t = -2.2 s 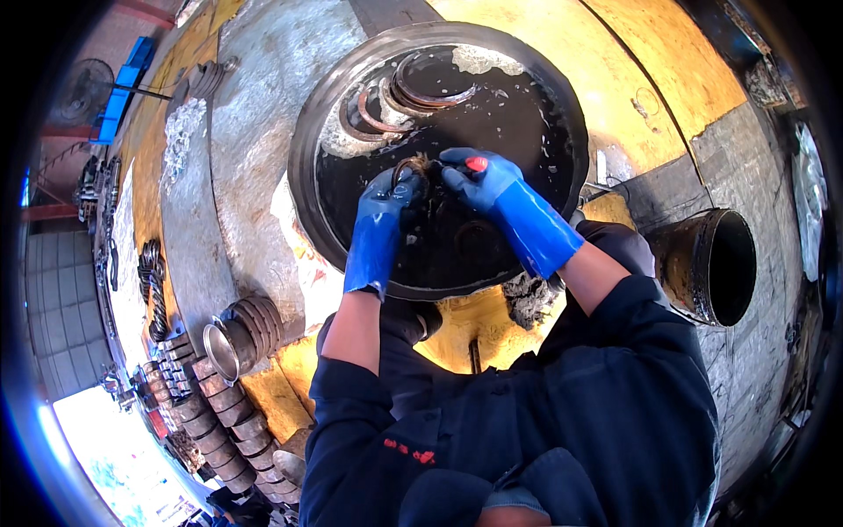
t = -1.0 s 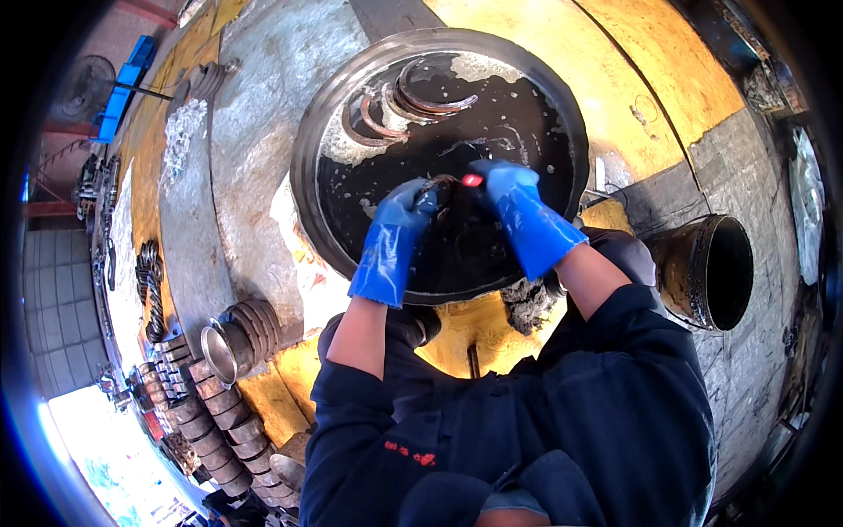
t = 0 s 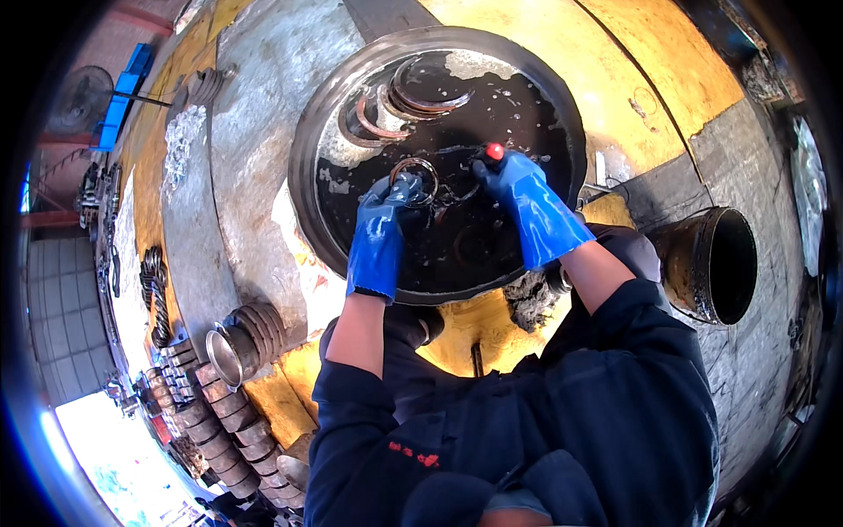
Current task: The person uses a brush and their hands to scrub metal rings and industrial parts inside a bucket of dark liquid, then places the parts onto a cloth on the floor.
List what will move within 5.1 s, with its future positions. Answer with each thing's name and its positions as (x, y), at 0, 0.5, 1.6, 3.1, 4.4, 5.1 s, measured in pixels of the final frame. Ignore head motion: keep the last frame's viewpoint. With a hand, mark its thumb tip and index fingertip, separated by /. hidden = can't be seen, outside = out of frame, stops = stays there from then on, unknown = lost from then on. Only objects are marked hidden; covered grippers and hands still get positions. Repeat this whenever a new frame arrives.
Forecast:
paintbrush with red-tipped black handle: (485, 161) (464, 162) (445, 180) (470, 165) (456, 173) (468, 153)
right hand: (474, 167)/(485, 161) (455, 173)/(455, 161) (439, 188)/(440, 175) (453, 178)/(452, 174) (452, 175)/(446, 165) (464, 147)/(457, 146)

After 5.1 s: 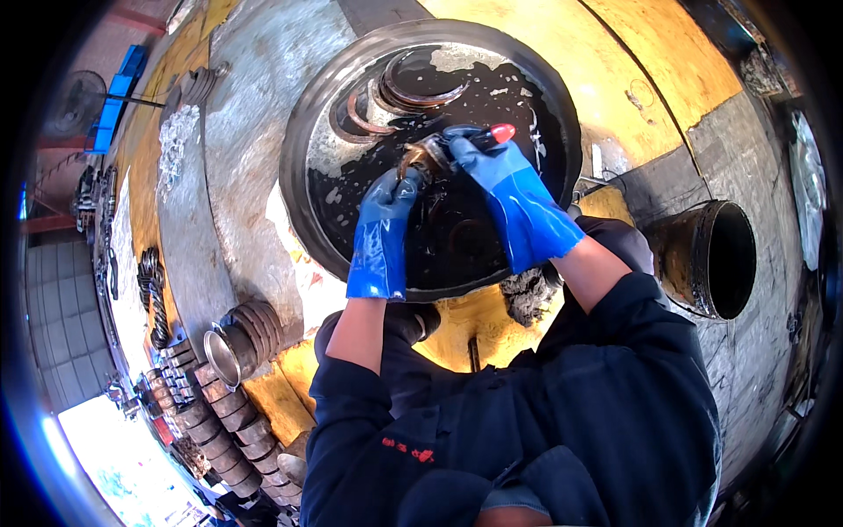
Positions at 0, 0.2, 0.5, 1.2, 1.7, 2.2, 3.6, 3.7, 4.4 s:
paintbrush with red-tipped black handle: (454, 148) (459, 160) (453, 163) (452, 157) (442, 174) (445, 165) (499, 232) (497, 232) (477, 208)
copper-colored metal ring: (415, 171) (394, 160) (413, 158) (396, 172) (399, 173) (380, 174) (301, 203) (299, 206) (298, 248)
left hand: (415, 181)/(411, 171) (399, 177)/(401, 166) (399, 172)/(410, 162) (390, 176)/(395, 178) (398, 178)/(402, 175) (378, 181)/(382, 176) (318, 219)/(323, 218) (312, 221)/(318, 219) (428, 191)/(416, 197)
right hand: (450, 142)/(443, 141) (457, 148)/(457, 152) (434, 168)/(438, 170) (446, 164)/(445, 160) (434, 169)/(430, 168) (437, 174)/(433, 159) (495, 226)/(485, 212) (492, 226)/(483, 211) (473, 211)/(474, 196)

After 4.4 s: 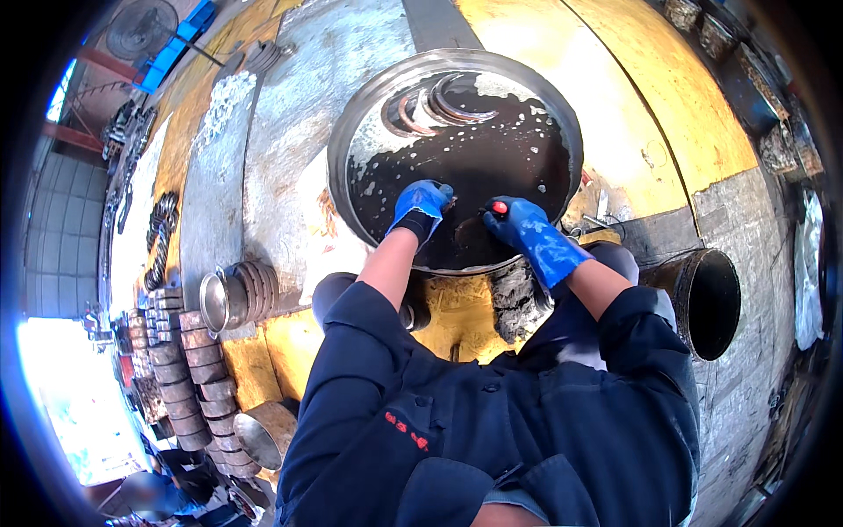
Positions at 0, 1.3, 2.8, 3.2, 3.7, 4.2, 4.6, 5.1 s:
paintbrush with red-tipped black handle: (490, 215) (495, 176) (478, 172) (459, 196) (447, 184) (451, 167) (475, 180) (477, 165)
dark steel ring: hidden (433, 184) (446, 169) (432, 193) (425, 178) (429, 171) (427, 167) (445, 180)
left hand: (452, 192)/(439, 197) (431, 182)/(435, 176) (423, 165)/(431, 167) (432, 179)/(442, 181) (428, 169)/(439, 165) (428, 167)/(435, 163) (419, 167)/(425, 165) (434, 170)/(445, 168)
right hand: (486, 215)/(489, 205) (478, 172)/(484, 179) (460, 175)/(465, 178) (462, 196)/(457, 189) (441, 185)/(433, 171) (451, 173)/(443, 159) (473, 174)/(469, 176) (474, 157)/(468, 159)

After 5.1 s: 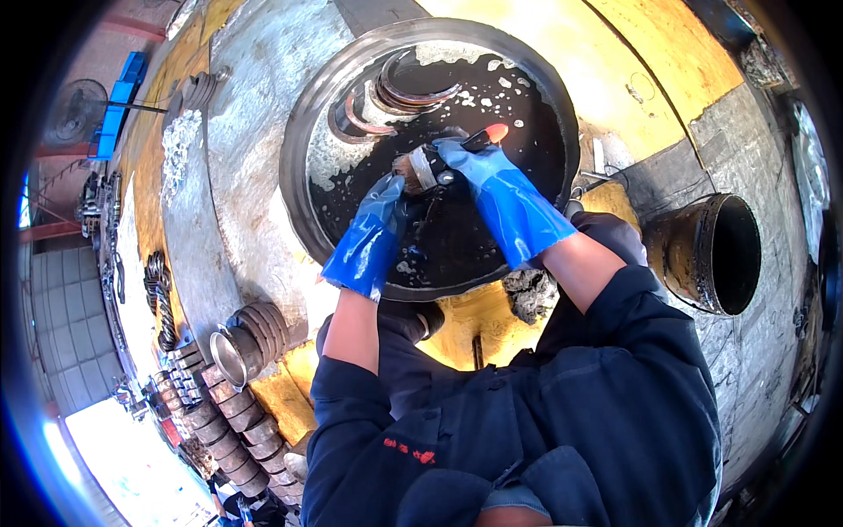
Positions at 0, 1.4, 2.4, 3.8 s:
paintbrush with red-tipped black handle: (448, 155) (434, 169) (434, 173) (420, 200)
dark steel ring: (416, 182) (397, 183) (401, 181) (388, 177)
left hand: (400, 174)/(412, 167) (381, 180)/(401, 176) (388, 177)/(398, 180) (375, 179)/(394, 174)
right hand: (441, 149)/(435, 151) (437, 177)/(431, 162) (430, 179)/(426, 168) (425, 205)/(411, 186)

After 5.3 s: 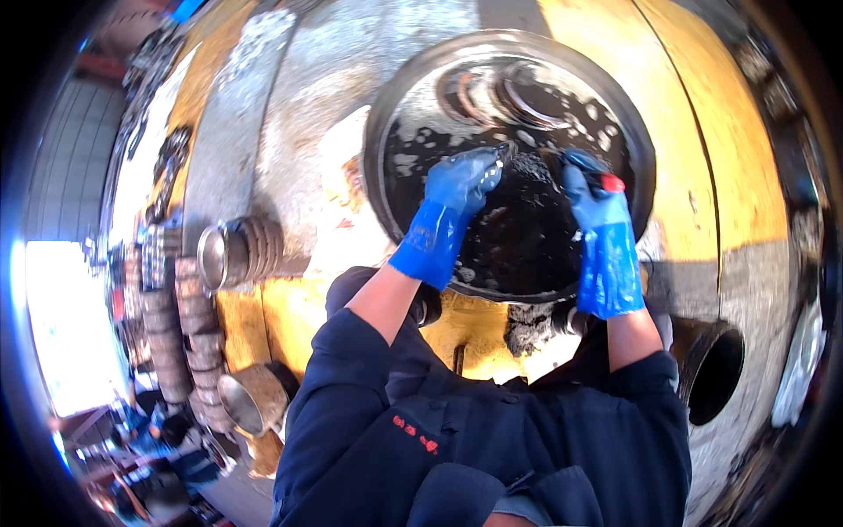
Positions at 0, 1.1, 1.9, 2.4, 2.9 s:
paintbrush with red-tipped black handle: (582, 174) (563, 193) (553, 184) (521, 176) (534, 182)
dark steel ring: (493, 165) (375, 175) hidden hidden hidden
left hand: (487, 172)/(490, 157) (371, 171)/(369, 173) (501, 220)/(491, 207) (471, 190)/(474, 186) (460, 179)/(470, 179)
right hand: (567, 173)/(567, 159) (548, 196)/(549, 180) (546, 189)/(550, 178) (519, 174)/(510, 167) (529, 182)/(527, 184)

